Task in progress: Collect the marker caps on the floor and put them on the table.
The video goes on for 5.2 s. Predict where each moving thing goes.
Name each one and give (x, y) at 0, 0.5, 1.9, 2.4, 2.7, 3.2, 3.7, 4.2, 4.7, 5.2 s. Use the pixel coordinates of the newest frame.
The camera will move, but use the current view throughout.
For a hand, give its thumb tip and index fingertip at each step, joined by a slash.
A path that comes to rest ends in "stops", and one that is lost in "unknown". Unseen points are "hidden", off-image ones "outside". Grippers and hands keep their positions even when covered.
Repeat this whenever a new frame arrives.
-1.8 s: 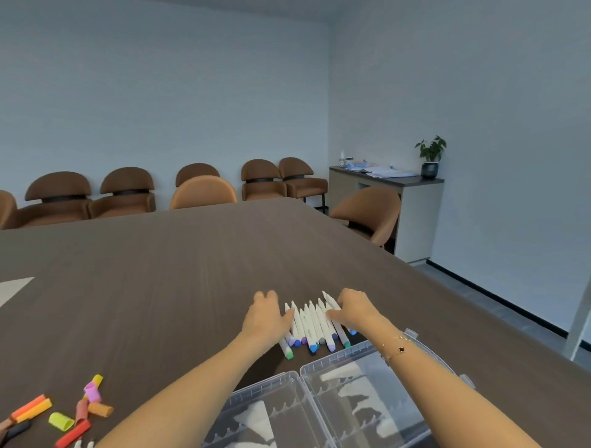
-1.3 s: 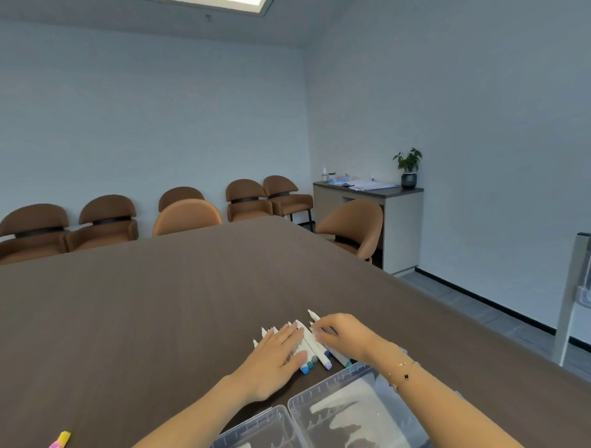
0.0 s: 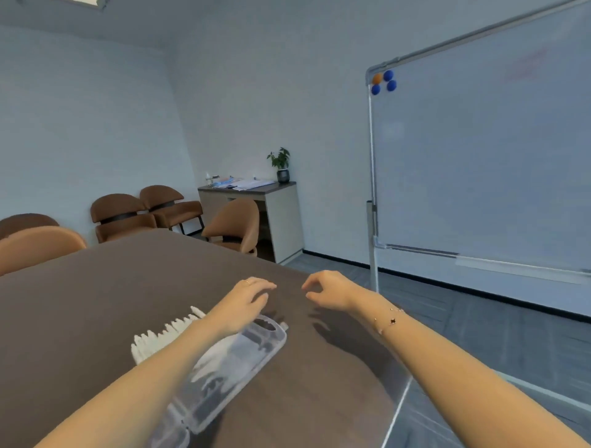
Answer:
left hand: (266, 292)/(278, 285) (547, 344)/(558, 342) outside outside outside outside outside outside outside outside
right hand: (307, 293)/(302, 289) outside/(577, 393) outside outside outside outside outside outside outside outside

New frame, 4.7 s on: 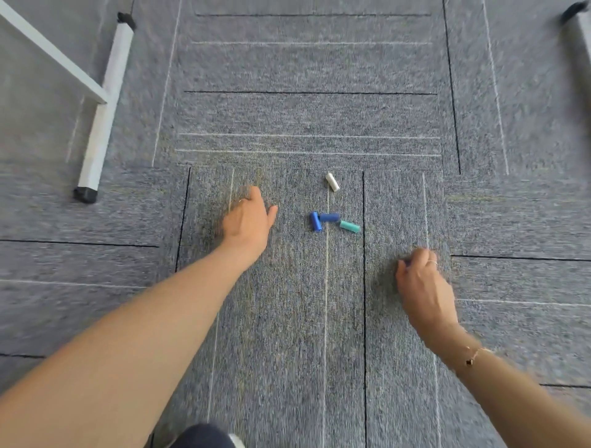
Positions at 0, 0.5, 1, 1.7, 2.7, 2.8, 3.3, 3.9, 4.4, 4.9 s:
royal blue marker cap: (316, 222) (316, 222) (316, 222) (319, 213) (312, 229) (311, 231) (305, 213) (415, 28) hidden hidden
off-white marker cap: (332, 182) (332, 182) (332, 182) (332, 182) hidden hidden (353, 221) (481, 137) hidden hidden
left hand: (274, 201)/(256, 194) (273, 220)/(270, 218) (307, 195)/(303, 199) (334, 217)/(326, 208) (307, 227)/(311, 221) (302, 226)/(306, 217) (312, 218)/(304, 213) (387, 70)/(380, 112) unknown
right hand: (406, 261)/(408, 262) (400, 270)/(402, 267) (370, 235)/(373, 220) (366, 207)/(365, 205) (365, 209)/(359, 178) (362, 213)/(355, 190) (350, 224)/(347, 214) (528, 136)/(485, 146) unknown

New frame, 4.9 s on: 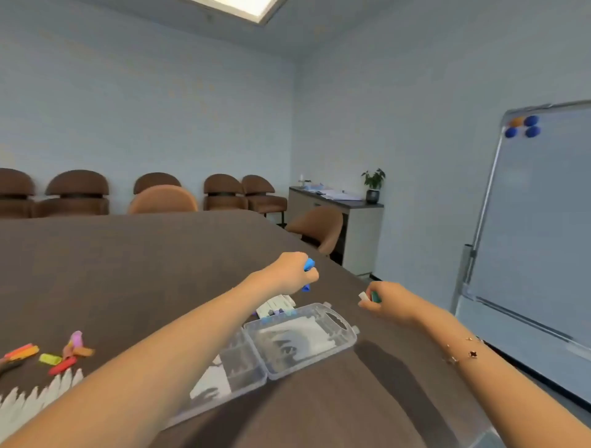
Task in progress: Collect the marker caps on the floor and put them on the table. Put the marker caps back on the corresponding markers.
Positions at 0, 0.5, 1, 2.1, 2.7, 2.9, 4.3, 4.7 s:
dark teal marker cap: hidden hidden (260, 272) (270, 280) stops
royal blue marker cap: (308, 265) (215, 262) (237, 273) (236, 283) stops
navy marker cap: (306, 287) (212, 278) hidden (245, 281) stops
mint green marker cap: (376, 297) (268, 260) (256, 273) (255, 279) stops
off-white marker cap: (363, 297) (261, 261) (248, 274) (250, 281) stops
left hand: (313, 270)/(301, 274) (223, 264)/(211, 269) (244, 273)/(240, 276) (227, 268)/(236, 267) (119, 266)/(127, 252) (33, 310)/(51, 302) outside outside
right hand: (359, 301)/(373, 305) (258, 266)/(264, 264) (245, 277)/(248, 274) (258, 270)/(254, 269) (201, 272)/(197, 277) (154, 300)/(152, 304) outside outside

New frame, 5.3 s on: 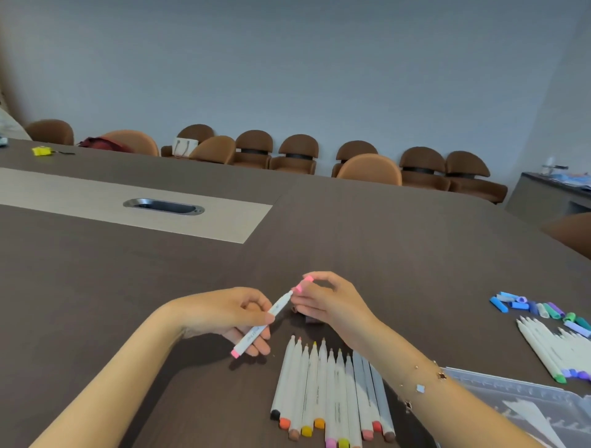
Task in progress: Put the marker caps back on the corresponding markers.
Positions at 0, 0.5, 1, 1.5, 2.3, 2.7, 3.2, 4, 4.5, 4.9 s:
white marker with pink end: (262, 324) (276, 318) (259, 351) (261, 366) stops
pink marker cap: (303, 285) (302, 289) (270, 320) (286, 325) (286, 325) (286, 325) (286, 325) (286, 325) hidden hidden
white marker with black end: (284, 379) (284, 379) (284, 379) (283, 379) (270, 328) (285, 330) (292, 372) (278, 368) (270, 365) (270, 365)
black marker cap: (305, 314) (305, 314) (305, 314) (310, 312) (308, 298) (314, 304) (306, 312) (291, 324) stops
white marker with red-orange end: (292, 383) (292, 383) (292, 383) (292, 383) (292, 383) (292, 383) (292, 383) (293, 373) (291, 327) (291, 311)
left hand: (275, 320)/(276, 320) (291, 308)/(297, 318) (273, 342)/(257, 348) (293, 359)/(281, 356) (286, 314)/(276, 332) (307, 314)/(305, 326) (296, 346)/(289, 350) (308, 359)/(297, 364) (296, 322)/(291, 331) (293, 306)/(289, 314)
right hand: (298, 283)/(300, 276) (303, 275)/(301, 285) (336, 259)/(330, 255) (315, 304)/(307, 298) (310, 295)/(303, 294) (317, 295)/(308, 296) (351, 297)/(342, 297) (336, 295)/(326, 294) (316, 296)/(310, 288) (314, 290)/(312, 289)

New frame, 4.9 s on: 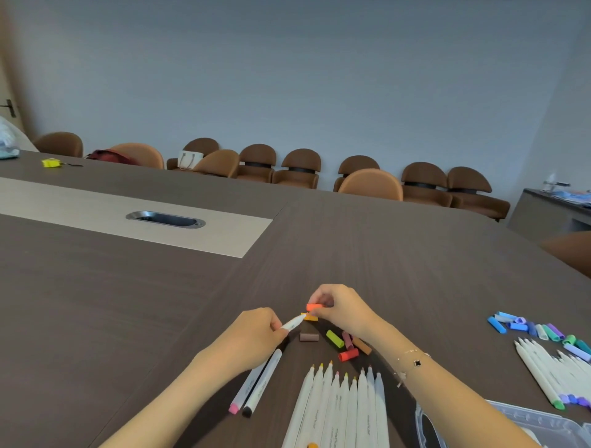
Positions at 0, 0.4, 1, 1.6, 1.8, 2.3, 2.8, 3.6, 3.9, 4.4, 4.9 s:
white marker with red-orange end: (284, 329) (287, 322) (300, 321) (315, 322) (297, 357) (295, 401) (286, 403) stops
red-orange marker cap: (315, 307) (325, 310) (327, 301) (328, 300) (309, 313) (306, 358) hidden hidden hidden hidden hidden
white marker with light brown end: (299, 408) (299, 408) (299, 408) (299, 408) (299, 408) (299, 408) (296, 410) (309, 365) (313, 359) (322, 363) (300, 348)
tan orange marker cap: (362, 345) (362, 345) (362, 345) (362, 345) (362, 345) (362, 345) (364, 348) (366, 341) (361, 341) (363, 326) (372, 349)
left hand: (286, 323)/(283, 332) (291, 320)/(290, 324) (302, 321)/(298, 323) (317, 319)/(316, 332) (314, 341)/(300, 348) (309, 374)/(290, 367) (305, 388)/(295, 389) (318, 354)/(311, 363) (324, 356)/(324, 357) (333, 364)/(332, 357) (311, 347)/(309, 343)
right hand: (309, 307)/(308, 305) (323, 313)/(316, 309) (323, 296)/(323, 292) (332, 284)/(332, 291) (321, 284)/(314, 283) (361, 316)/(352, 318) (365, 338)/(363, 338) (361, 335)/(363, 335) (359, 337)/(353, 333) (365, 312)/(358, 312) (361, 329)/(359, 332)

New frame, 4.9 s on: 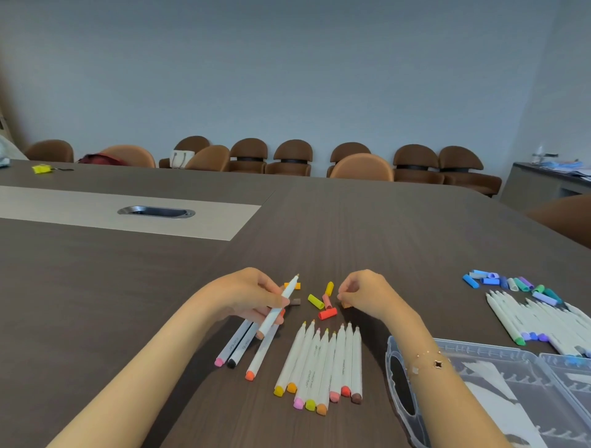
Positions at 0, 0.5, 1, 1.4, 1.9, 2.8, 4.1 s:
white marker with light brown end: (279, 307) (255, 295) (255, 293) (261, 295) (272, 298) (292, 302) (269, 353)
light brown marker cap: hidden (276, 291) (284, 295) (300, 265) (303, 266) (306, 267) hidden
white marker with mustard yellow end: (292, 359) (292, 359) (292, 359) (292, 359) (292, 359) (292, 359) (293, 338)
left hand: (288, 305)/(287, 303) (263, 291)/(265, 293) (262, 288)/(263, 289) (266, 297)/(270, 293) (282, 295)/(287, 294) (300, 296)/(307, 297) (300, 324)/(283, 336)
right hand: (339, 291)/(338, 294) (286, 297)/(280, 291) (283, 292)/(285, 297) (300, 261)/(299, 264) (307, 258)/(296, 261) (305, 255)/(299, 259) (331, 292)/(318, 288)

